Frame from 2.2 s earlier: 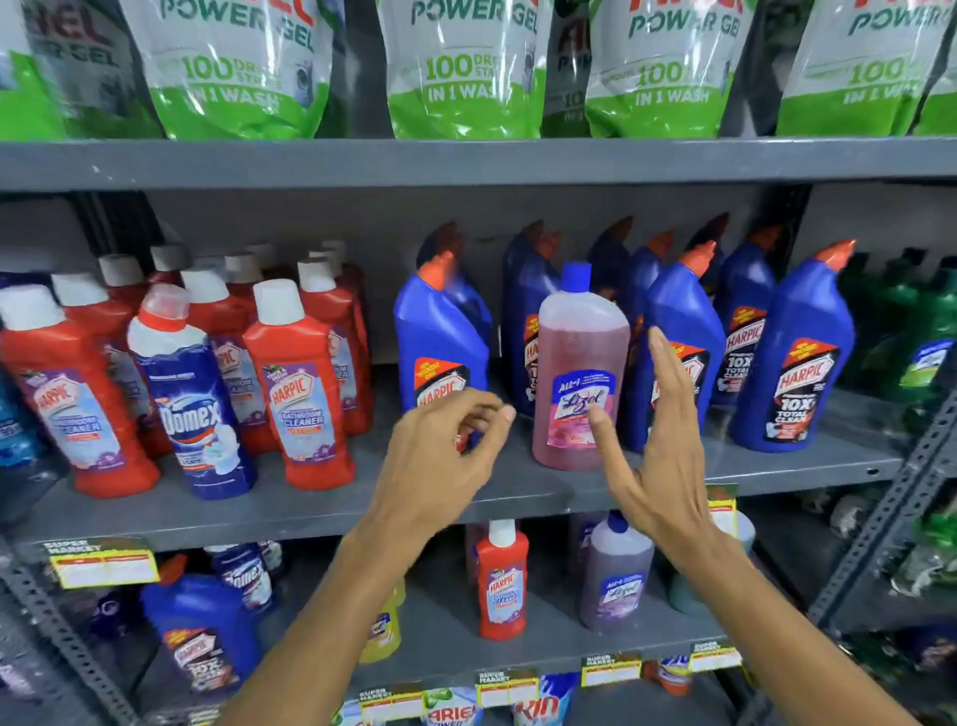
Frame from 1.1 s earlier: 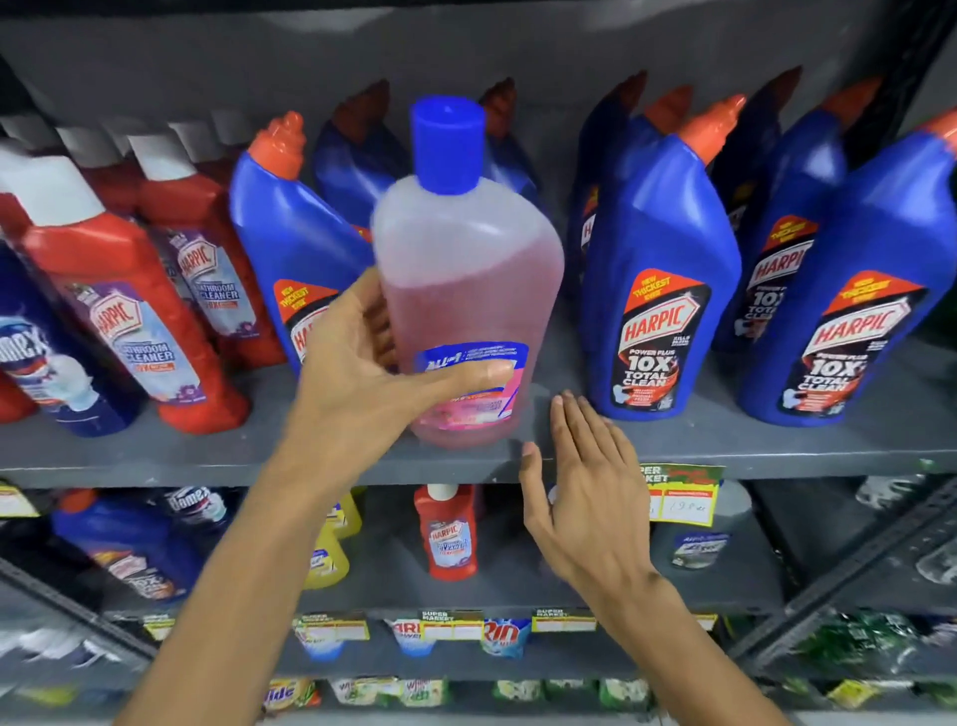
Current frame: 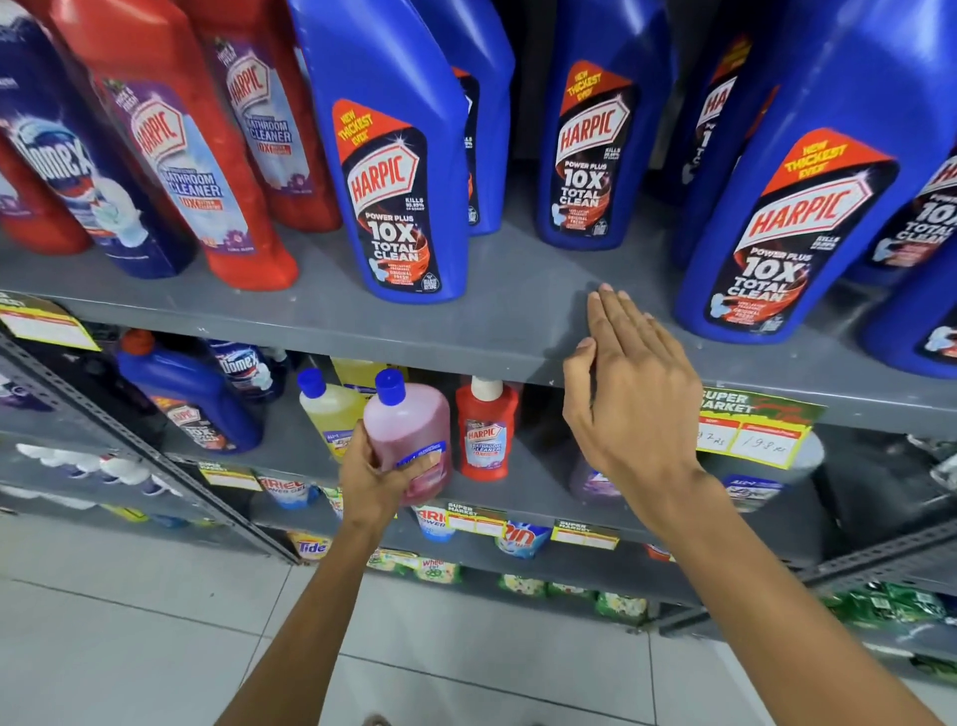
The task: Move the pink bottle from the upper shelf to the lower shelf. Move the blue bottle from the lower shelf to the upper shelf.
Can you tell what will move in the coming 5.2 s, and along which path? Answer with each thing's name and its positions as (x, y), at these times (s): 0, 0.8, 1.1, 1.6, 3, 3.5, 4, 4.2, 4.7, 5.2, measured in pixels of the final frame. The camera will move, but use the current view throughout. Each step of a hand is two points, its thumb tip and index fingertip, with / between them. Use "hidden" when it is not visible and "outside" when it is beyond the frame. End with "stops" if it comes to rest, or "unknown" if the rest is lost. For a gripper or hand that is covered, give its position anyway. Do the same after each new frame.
blue Harpic bottle with orange cap: (190, 394) (190, 394) (190, 394) (190, 394) (178, 401) (171, 467) (482, 142) (581, 113) (590, 134) (591, 136)
left hand: (431, 463)/(384, 416) (438, 461)/(397, 418) (437, 454)/(395, 414) (416, 493)/(391, 465) (192, 443)/(197, 417) (219, 522)/(207, 464) (511, 322)/(469, 197) (579, 266)/(556, 138) (589, 241)/(576, 154) (581, 246)/(574, 155)
right hand: (597, 340)/(612, 296) (597, 342)/(611, 298) (594, 340)/(607, 298) (581, 335)/(597, 287) (264, 458)/(276, 429) (377, 456)/(380, 400) (642, 337)/(654, 298) (632, 349)/(642, 317) stops

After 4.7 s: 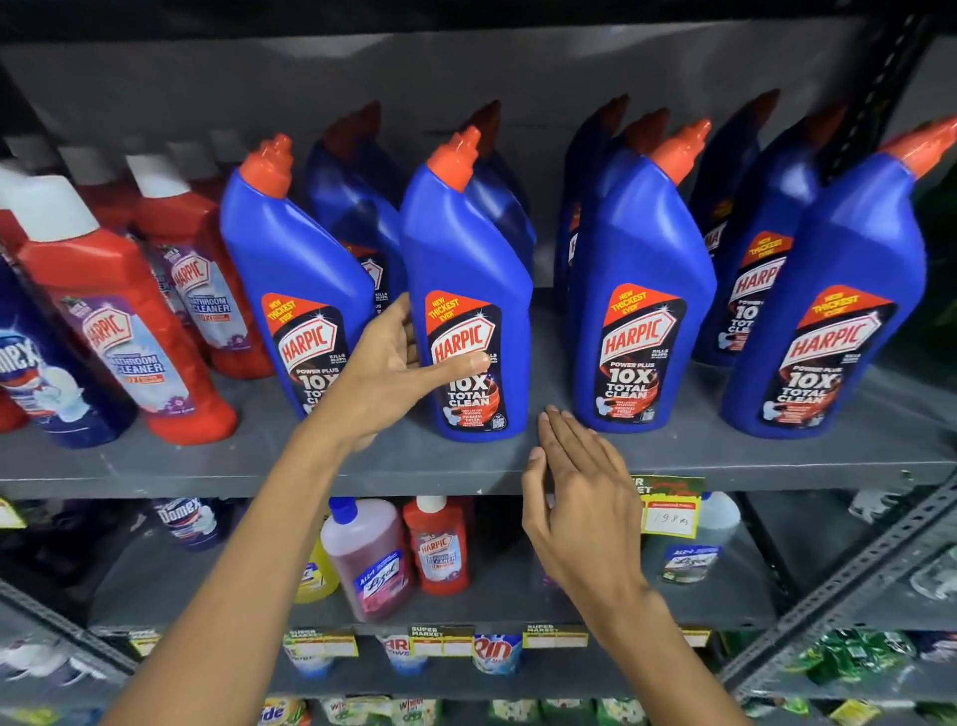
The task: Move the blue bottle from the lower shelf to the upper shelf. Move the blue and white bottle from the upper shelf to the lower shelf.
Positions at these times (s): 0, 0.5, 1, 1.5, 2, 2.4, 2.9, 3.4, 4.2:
blue Harpic bottle with orange cap: (468, 296) (473, 295) (476, 293) (478, 292) (491, 354) stops
blue and white Domex bottle: (42, 371) (42, 371) (42, 371) (42, 371) (42, 371) (42, 371) (20, 324) outside (132, 554)
left hand: (483, 373)/(464, 307) (480, 374)/(464, 306) (480, 369)/(461, 300) (480, 430)/(450, 341) (91, 423)/(64, 420) (20, 405)/outside (60, 384)/(38, 332) outside (156, 590)/(146, 553)
right hand: (544, 454)/(550, 420) (544, 451)/(554, 418) (544, 451)/(553, 418) (542, 451)/(547, 413) (282, 493)/(268, 441) (185, 473)/(236, 420) (210, 467)/(256, 427) stops

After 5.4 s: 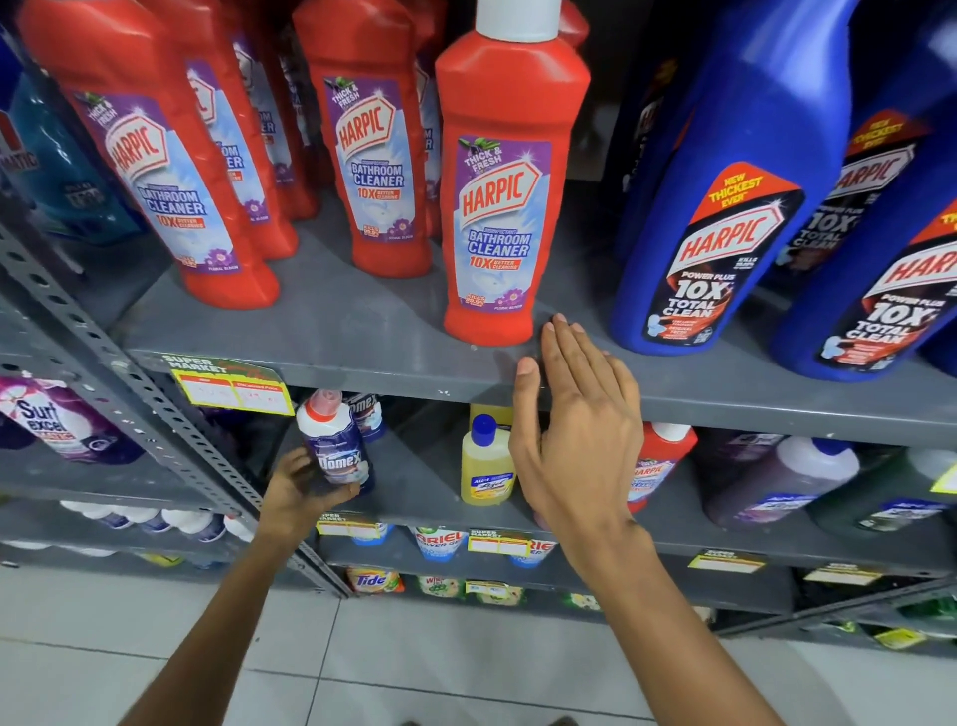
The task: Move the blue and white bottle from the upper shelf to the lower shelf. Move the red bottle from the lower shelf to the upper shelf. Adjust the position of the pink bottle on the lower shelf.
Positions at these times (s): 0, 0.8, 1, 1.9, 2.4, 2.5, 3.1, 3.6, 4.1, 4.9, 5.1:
red Harpic bottle with white cap: (658, 463) (658, 463) (658, 463) (666, 471) (672, 480) (669, 505) (413, 425) (248, 154) (312, 170) stops
left hand: (346, 502)/(321, 477) (678, 523)/(631, 490) (665, 503)/(616, 474) (668, 492)/(618, 472) (664, 509)/(633, 477) (664, 530)/(636, 492) (446, 471)/(397, 402) (279, 228)/(242, 133) (316, 224)/(305, 145) (330, 407)/(286, 374) (515, 525)/(497, 506)
right hand: (538, 363)/(557, 326) (683, 548)/(691, 508) (666, 535)/(674, 499) (651, 531)/(660, 500) (663, 542)/(668, 511) (670, 556)/(674, 522) (556, 475)/(558, 417) (407, 380)/(418, 333) (407, 371)/(419, 342) (471, 440)/(473, 397) (618, 505)/(618, 469)

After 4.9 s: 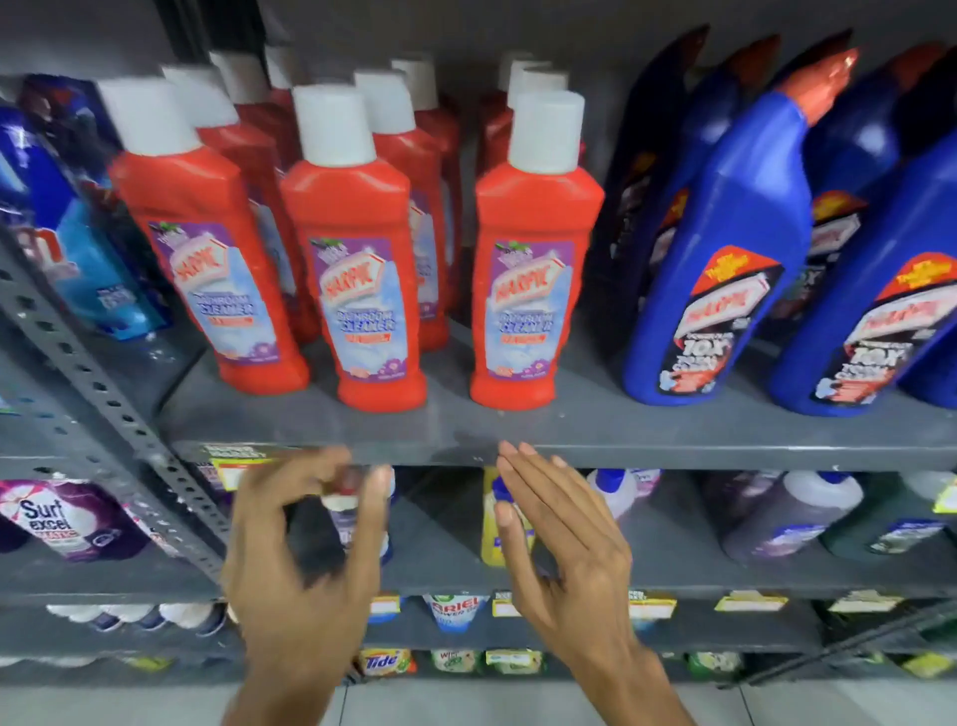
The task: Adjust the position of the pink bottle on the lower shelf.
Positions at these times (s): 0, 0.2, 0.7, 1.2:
pink Lizol bottle with blue cap: (610, 495) (610, 495) (610, 495) (634, 512)
left hand: (384, 482)/(349, 455) (556, 582)/(535, 564) (624, 557)/(580, 524) (631, 548)/(598, 500)
right hand: (509, 501)/(508, 459) (650, 552)/(645, 515) (679, 563)/(680, 530) (671, 572)/(677, 538)

